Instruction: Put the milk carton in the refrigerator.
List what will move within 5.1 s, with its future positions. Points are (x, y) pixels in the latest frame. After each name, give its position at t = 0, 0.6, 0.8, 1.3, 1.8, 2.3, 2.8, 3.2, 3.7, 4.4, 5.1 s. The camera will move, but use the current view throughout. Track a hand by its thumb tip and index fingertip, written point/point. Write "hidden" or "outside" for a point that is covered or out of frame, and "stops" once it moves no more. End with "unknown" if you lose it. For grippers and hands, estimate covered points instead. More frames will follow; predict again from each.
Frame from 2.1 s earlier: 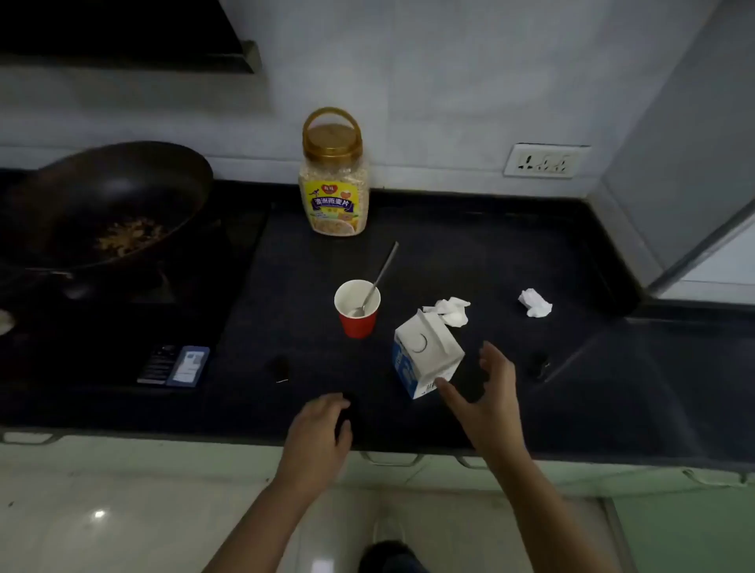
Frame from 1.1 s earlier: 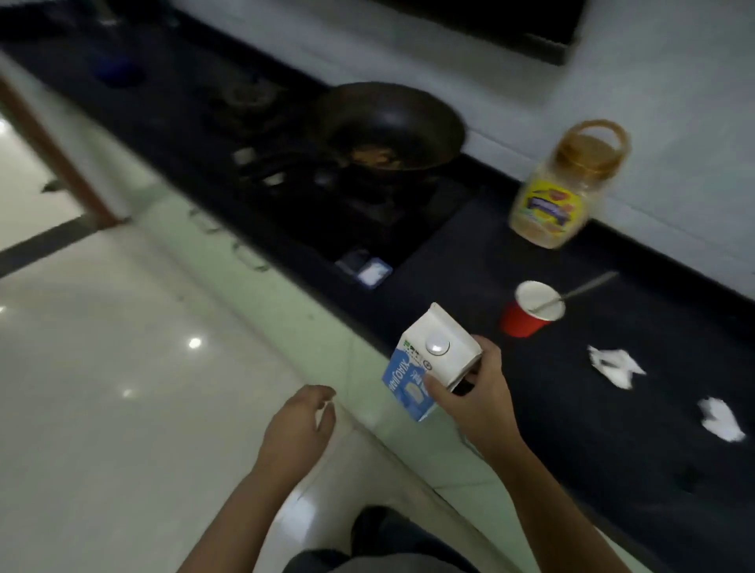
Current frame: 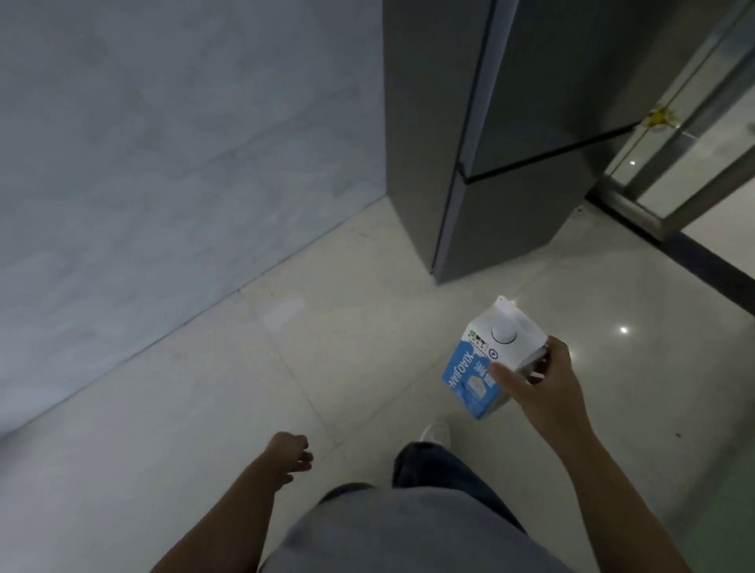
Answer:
blue and white milk carton: (493, 357) (635, 38) outside outside outside outside outside outside outside outside outside
gray upper refrigerator door: (578, 77) (578, 77) outside outside outside outside outside outside outside stops
left hand: (304, 449)/(307, 455) (518, 24)/outside outside outside outside outside outside outside outside outside outside
right hand: (493, 369)/(522, 341) (622, 61)/(672, 37) (646, 4)/outside outside outside outside outside outside outside outside outside

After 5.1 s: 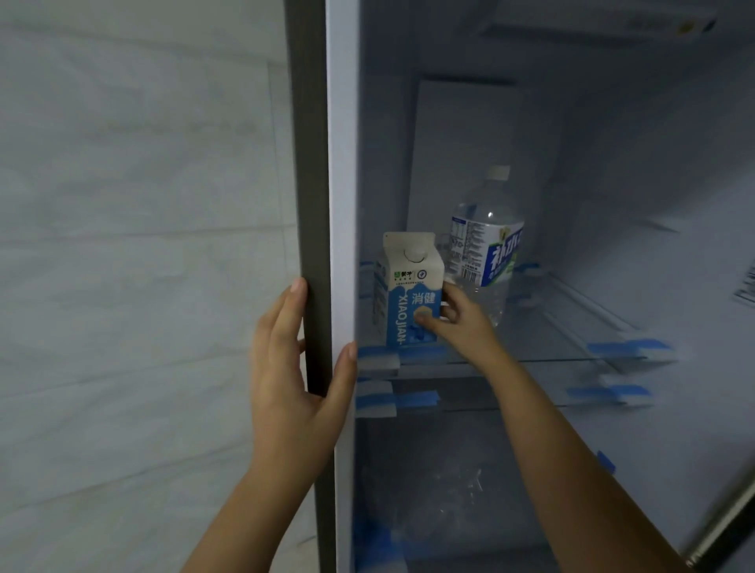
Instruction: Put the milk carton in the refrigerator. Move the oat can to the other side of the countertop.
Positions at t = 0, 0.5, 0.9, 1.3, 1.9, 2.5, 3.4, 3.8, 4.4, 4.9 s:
blue and white milk carton: (409, 291) (396, 280) (409, 293) (409, 293) (409, 293) (409, 293) hidden hidden hidden hidden
gray upper refrigerator door: (731, 543) (731, 543) (731, 543) (731, 543) hidden hidden (502, 463) (473, 477) (473, 477) hidden
left hand: (353, 347)/(303, 277) (352, 347)/(303, 271) (350, 355)/(301, 275) (451, 552)/(443, 467) unknown
right hand: (417, 317)/(422, 286) (399, 306)/(414, 286) (446, 339)/(465, 311) unknown

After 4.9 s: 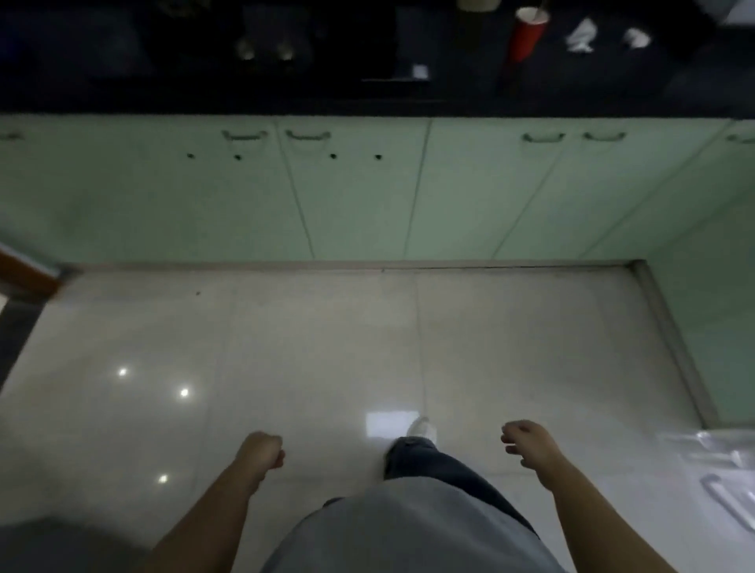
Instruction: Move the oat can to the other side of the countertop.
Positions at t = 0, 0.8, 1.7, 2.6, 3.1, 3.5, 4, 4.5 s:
oat jar with gold lid: (478, 5) (478, 5) outside (462, 13) (443, 1) (420, 61) (371, 198) (297, 264)
left hand: (279, 444)/(284, 450) (487, 100)/(492, 95) outside outside outside outside (387, 250)/(376, 263) (331, 373)/(335, 374)
right hand: (504, 429)/(501, 435) (580, 149)/(577, 155) outside outside outside outside (386, 78)/(400, 80) (250, 186)/(259, 181)

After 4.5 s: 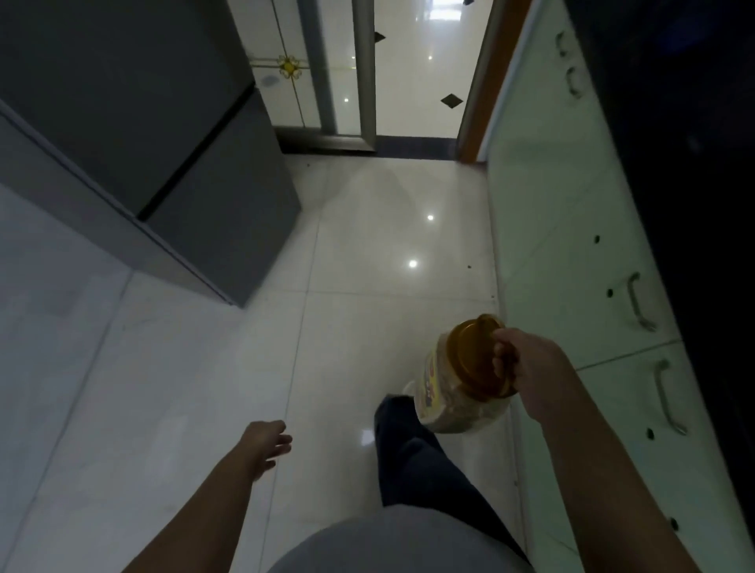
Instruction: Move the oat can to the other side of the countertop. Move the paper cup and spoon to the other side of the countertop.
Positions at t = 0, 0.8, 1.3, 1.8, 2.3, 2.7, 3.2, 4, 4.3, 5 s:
oat jar with gold lid: (464, 377) (541, 89) outside outside outside outside outside outside stops
left hand: (285, 432)/(288, 435) (394, 139)/(389, 146) outside outside outside outside outside outside (582, 13)/outside (458, 137)/(453, 126)
right hand: (491, 332)/(493, 345) (569, 48)/(564, 53) outside outside outside outside outside (584, 48)/(592, 55) (441, 77)/(438, 90) (300, 116)/(301, 123)

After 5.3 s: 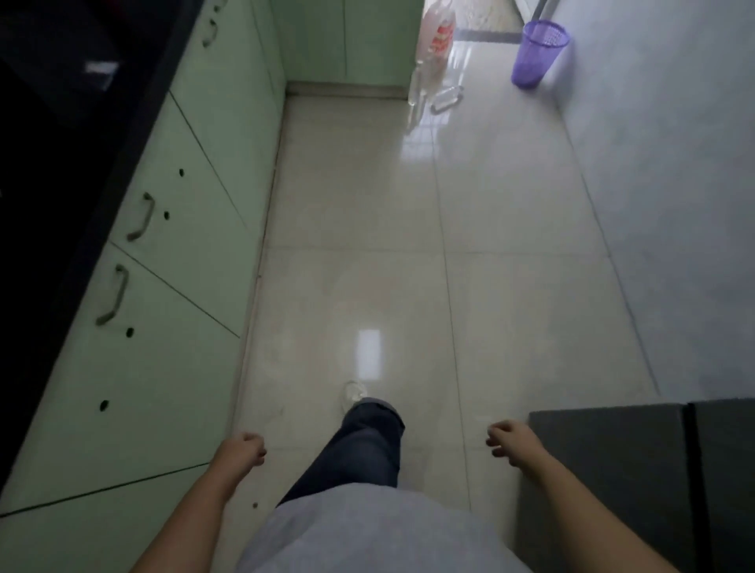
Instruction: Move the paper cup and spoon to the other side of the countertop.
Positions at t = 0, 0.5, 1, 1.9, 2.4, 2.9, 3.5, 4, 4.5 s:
red paper cup: hidden outside outside outside outside outside (244, 32) (335, 152) (137, 398)
long metal spoon: hidden outside outside outside outside outside (147, 1) (199, 152) outside
left hand: (259, 442)/(266, 448) (256, 171)/(259, 158) outside outside outside outside (234, 10)/(236, 17) (310, 122)/(338, 164) (116, 361)/(99, 443)
right hand: (492, 434)/(485, 437) (381, 152)/(378, 152) (343, 11)/(341, 17) outside outside outside outside (161, 148)/(169, 136) outside

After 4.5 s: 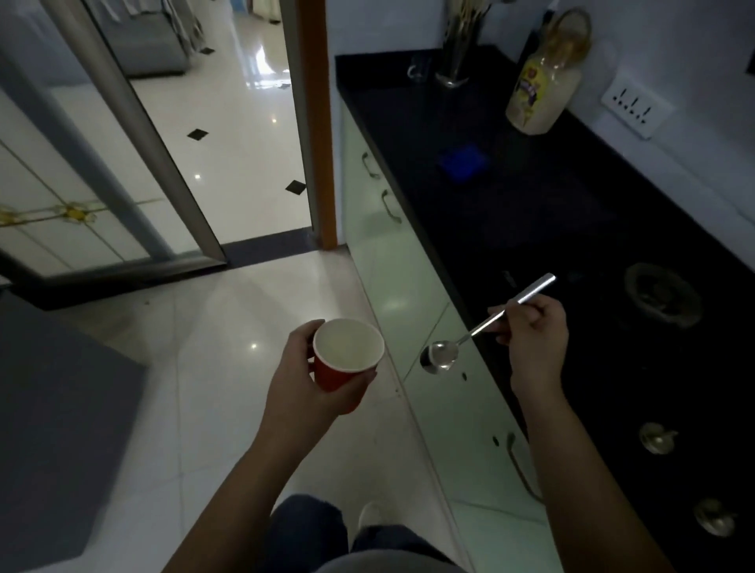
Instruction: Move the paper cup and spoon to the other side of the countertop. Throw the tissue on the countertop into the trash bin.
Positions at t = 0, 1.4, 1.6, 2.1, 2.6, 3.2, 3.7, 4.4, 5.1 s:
red paper cup: (347, 360) outside outside outside outside outside (457, 41) (492, 55) (487, 48)
long metal spoon: (486, 324) (447, 48) (446, 34) outside (492, 4) (468, 15) stops
left hand: (371, 376)/(331, 323) (379, 0)/outside outside outside (411, 1)/outside (416, 14)/outside (457, 68)/(465, 55) (495, 80)/(497, 66) (431, 100)/(440, 100)
right hand: (514, 301)/(521, 300) (453, 29)/(462, 13) (462, 15)/(470, 14) outside outside (471, 12)/(471, 6) (479, 97)/(490, 99) (488, 117)/(500, 121) (461, 153)/(473, 157)

